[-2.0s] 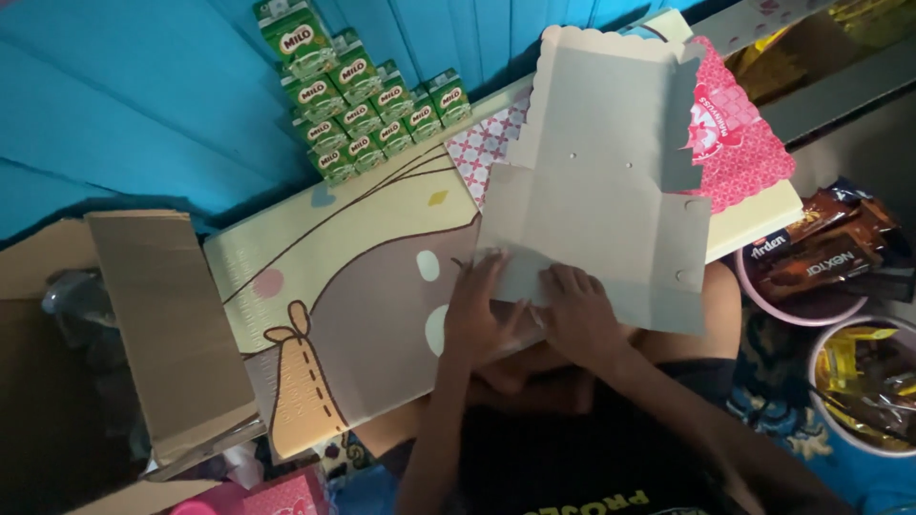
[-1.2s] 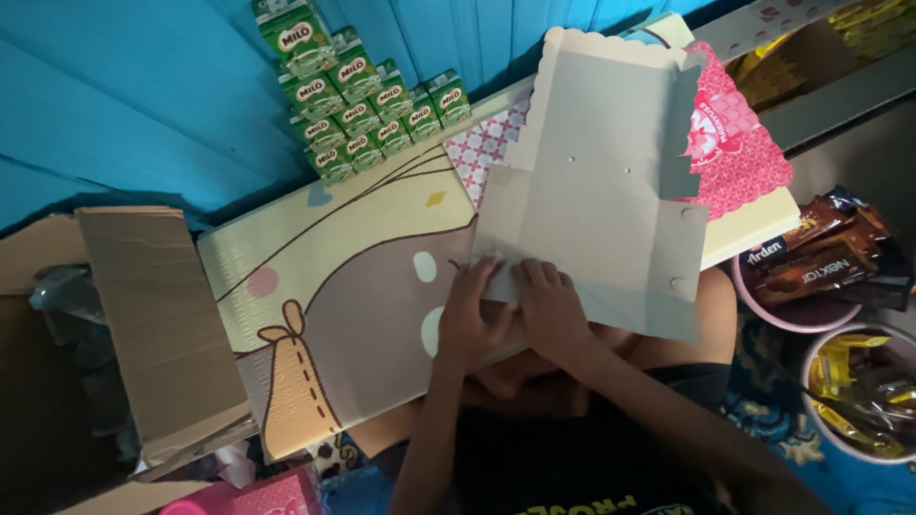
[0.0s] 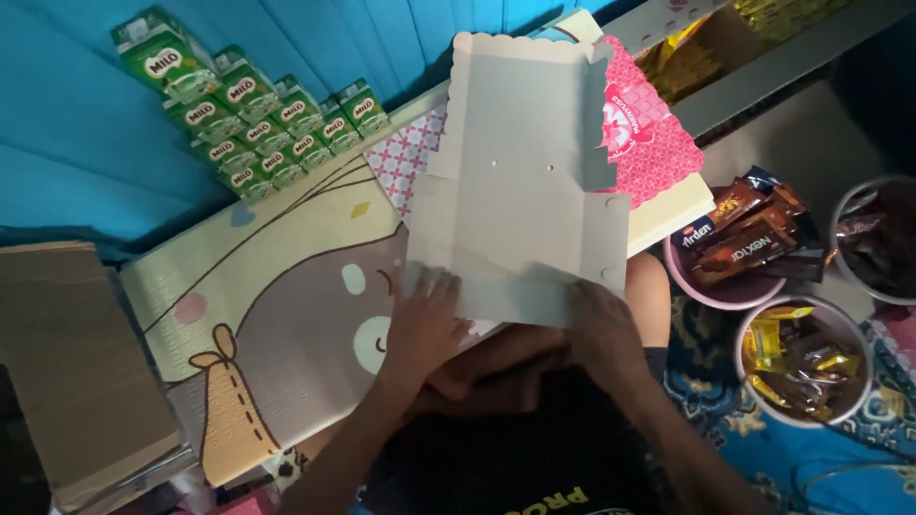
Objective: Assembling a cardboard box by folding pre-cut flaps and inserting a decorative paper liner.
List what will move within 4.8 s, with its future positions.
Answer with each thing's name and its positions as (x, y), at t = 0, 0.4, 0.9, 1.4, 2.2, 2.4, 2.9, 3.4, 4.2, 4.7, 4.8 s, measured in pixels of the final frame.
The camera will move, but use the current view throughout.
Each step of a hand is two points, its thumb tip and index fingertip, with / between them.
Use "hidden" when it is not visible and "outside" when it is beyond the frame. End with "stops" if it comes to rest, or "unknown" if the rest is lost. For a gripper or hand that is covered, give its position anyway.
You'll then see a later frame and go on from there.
flat die-cut cardboard box, grey inside and pink patterned outside: (521, 183) (526, 175) (527, 163) (525, 162) (521, 157) (520, 160) (521, 157) (517, 157) (501, 159) stops
left hand: (474, 323)/(463, 277) (472, 301)/(476, 286) (466, 279)/(479, 266) (485, 263)/(482, 240) (509, 271)/(479, 227) (494, 266)/(458, 219) (481, 247)/(449, 222) (467, 236)/(446, 223) (433, 238)/(434, 222) (407, 258)/(426, 215) (414, 252)/(423, 214)
right hand: (555, 345)/(572, 288) (587, 314)/(581, 285) (573, 303)/(583, 280) (560, 280)/(578, 248) (564, 279)/(586, 240) (560, 278)/(582, 242) (525, 281)/(550, 237) (504, 278)/(526, 233) (466, 272)/(483, 232) (435, 273)/(461, 232) (428, 270)/(455, 231)

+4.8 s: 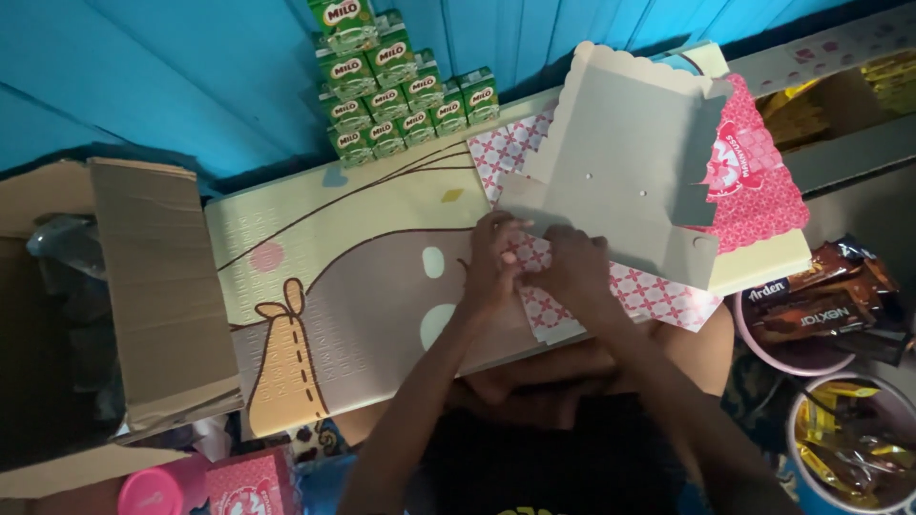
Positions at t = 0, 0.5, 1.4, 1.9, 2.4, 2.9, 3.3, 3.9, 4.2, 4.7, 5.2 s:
flat die-cut cardboard box, grey inside and pink patterned outside: (615, 182) (619, 184) (633, 187) (633, 187) (641, 191) (562, 266) (546, 281) (571, 265) (564, 271) (564, 261) (565, 259)
left hand: (522, 259)/(529, 223) (527, 251)/(530, 222) (573, 271)/(546, 238) (572, 268)/(544, 238) (564, 259)/(542, 231) (464, 318)/(429, 287) (416, 341)/(384, 308) (494, 304)/(463, 270) (450, 313)/(417, 281) (481, 304)/(444, 272) (487, 300)/(455, 266)
right hand: (516, 278)/(547, 245) (535, 279)/(568, 247) (601, 301)/(640, 266) (629, 311)/(669, 275) (668, 330)/(674, 307) (479, 420)/(471, 386) (462, 277)/(453, 244) (469, 266)/(453, 233) (455, 274)/(438, 236) (463, 273)/(445, 235) (466, 269)/(452, 243)

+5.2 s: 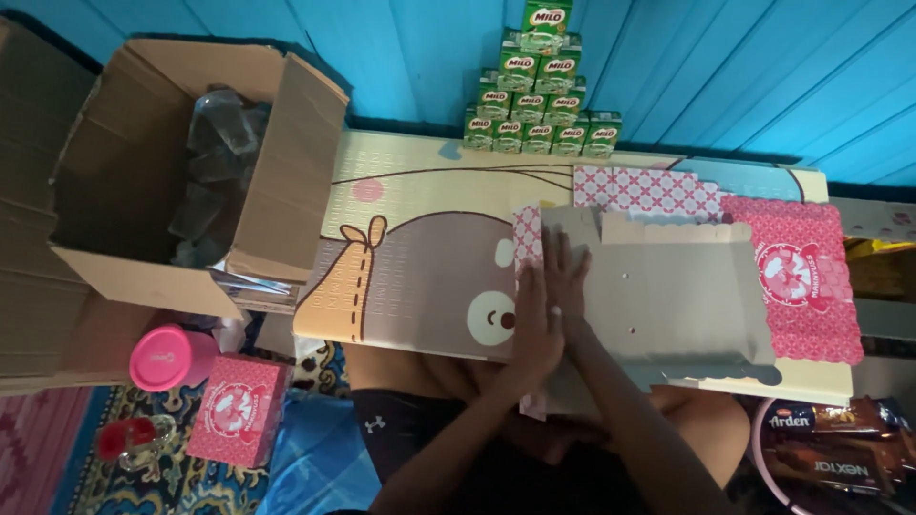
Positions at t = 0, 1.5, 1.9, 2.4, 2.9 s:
flat die-cut cardboard box, grey inside and pink patterned outside: (630, 302) (630, 289) (635, 283) (635, 285) (623, 288)
left hand: (551, 304)/(536, 263) (520, 311)/(509, 275) (570, 329)/(555, 285) (563, 325)/(543, 281) (489, 325)/(483, 291)
right hand: (530, 280)/(527, 253) (531, 285)/(536, 250) (539, 316)/(538, 278) (534, 318)/(536, 278) (527, 312)/(533, 272)

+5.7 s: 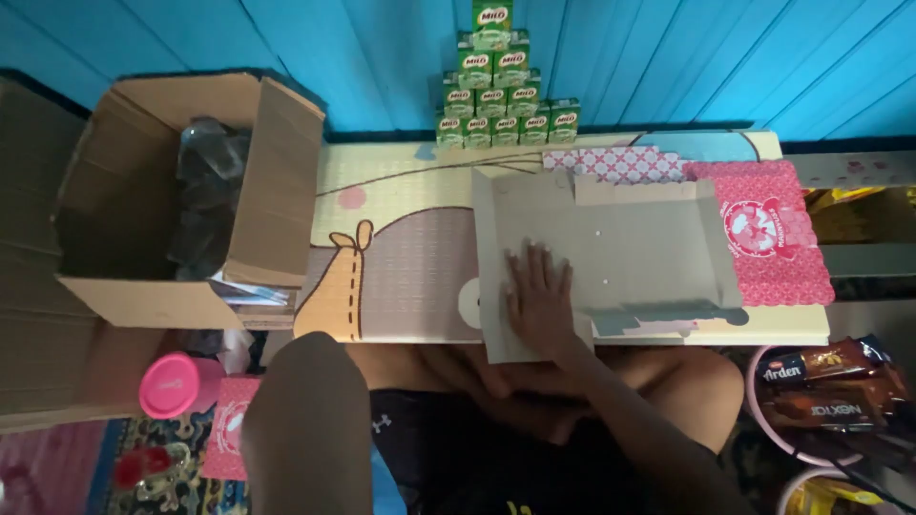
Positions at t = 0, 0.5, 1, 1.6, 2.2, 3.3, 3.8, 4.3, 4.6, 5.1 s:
right hand: (508, 290)/(509, 253) (508, 293)/(508, 255) (509, 293)/(507, 255) (508, 258)/(510, 222) (518, 238)/(511, 201) (509, 252)/(508, 215) (518, 213)/(521, 202) (515, 206)/(518, 196) (516, 206)/(520, 195) (524, 210)/(516, 203)

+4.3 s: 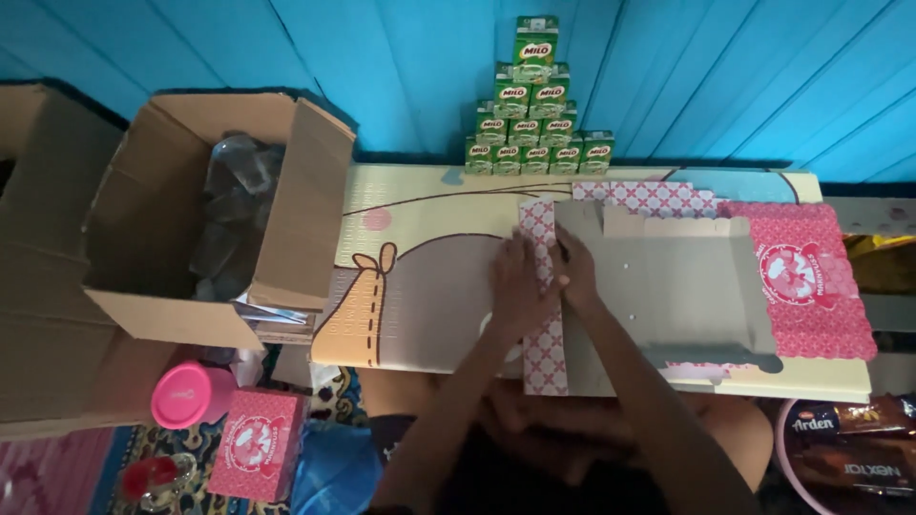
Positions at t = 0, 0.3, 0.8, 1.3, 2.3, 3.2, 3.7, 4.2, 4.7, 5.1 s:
left hand: (567, 278)/(531, 238) (568, 322)/(532, 267) (560, 405)/(528, 354) (511, 322)/(495, 284) (559, 334)/(541, 292) (562, 277)/(524, 239) (559, 421)/(529, 354) (541, 378)/(525, 342) (515, 354)/(483, 310) (577, 349)/(560, 306)
right hand: (548, 239)/(550, 226) (548, 238)/(552, 226) (556, 243)/(548, 234) (523, 270)/(515, 243) (530, 274)/(529, 239) (550, 242)/(552, 228) (553, 242)/(549, 234) (580, 286)/(570, 267) (541, 345)/(547, 304) (547, 356)/(552, 311)

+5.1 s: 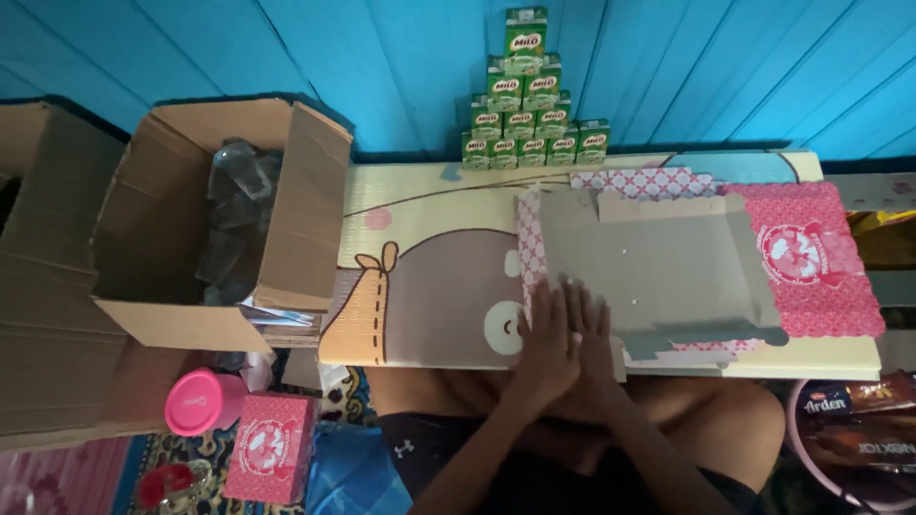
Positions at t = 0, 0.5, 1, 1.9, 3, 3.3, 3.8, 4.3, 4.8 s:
left hand: (577, 333)/(559, 292) (546, 339)/(518, 299) (520, 356)/(505, 313) (532, 353)/(500, 309) (573, 352)/(547, 306) (549, 296)/(547, 286) (540, 246)/(529, 217) (545, 385)/(532, 335) (559, 404)/(526, 352)
right hand: (550, 344)/(552, 298) (545, 341)/(552, 294) (543, 338)/(553, 293) (543, 338)/(554, 291) (542, 347)/(554, 294) (554, 318)/(560, 287) (544, 325)/(555, 284) (552, 326)/(559, 287) (539, 341)/(542, 294)

